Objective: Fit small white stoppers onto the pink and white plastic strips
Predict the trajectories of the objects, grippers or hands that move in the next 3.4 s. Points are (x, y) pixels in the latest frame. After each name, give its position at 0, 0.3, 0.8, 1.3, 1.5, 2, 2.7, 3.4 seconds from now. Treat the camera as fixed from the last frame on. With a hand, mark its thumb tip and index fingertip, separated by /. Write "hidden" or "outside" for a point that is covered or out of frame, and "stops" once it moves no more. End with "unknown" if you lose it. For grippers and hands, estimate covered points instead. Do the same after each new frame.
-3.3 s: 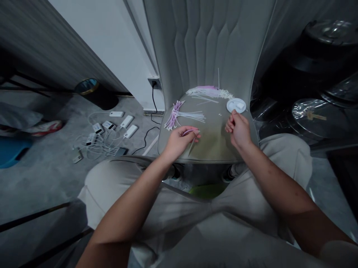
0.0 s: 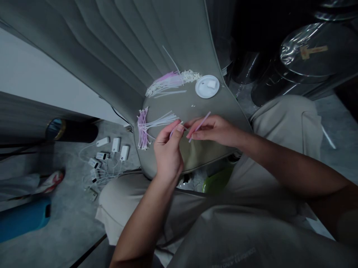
joined white and pink plastic strips: (185, 128) (189, 129) (192, 127) (187, 130) (184, 134) (184, 131) (177, 132) (148, 135)
pink plastic strip: (200, 126) (202, 120) (206, 118) (202, 126) (203, 121) (204, 116) (201, 118) (193, 110)
left hand: (182, 126)/(178, 123) (182, 126)/(183, 121) (190, 136)/(191, 130) (190, 135)/(193, 132) (175, 126)/(181, 129) (183, 129)/(188, 137) (173, 131)/(181, 135) (119, 134)/(153, 147)
right hand: (191, 136)/(189, 137) (191, 138)/(192, 135) (194, 135)/(196, 134) (192, 145)/(192, 143) (191, 137)/(191, 135) (189, 124)/(188, 122) (183, 129)/(185, 126) (157, 120)/(163, 118)

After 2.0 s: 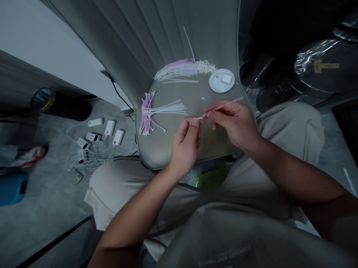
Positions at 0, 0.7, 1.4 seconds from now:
joined white and pink plastic strips: (199, 119) (193, 118) (181, 109)
pink plastic strip: (223, 106) (221, 108) (244, 85)
left hand: (200, 116)/(200, 127) (191, 116)/(194, 123) (158, 96)/(175, 126)
right hand: (206, 113)/(204, 111) (201, 116)/(201, 114) (201, 90)/(200, 93)

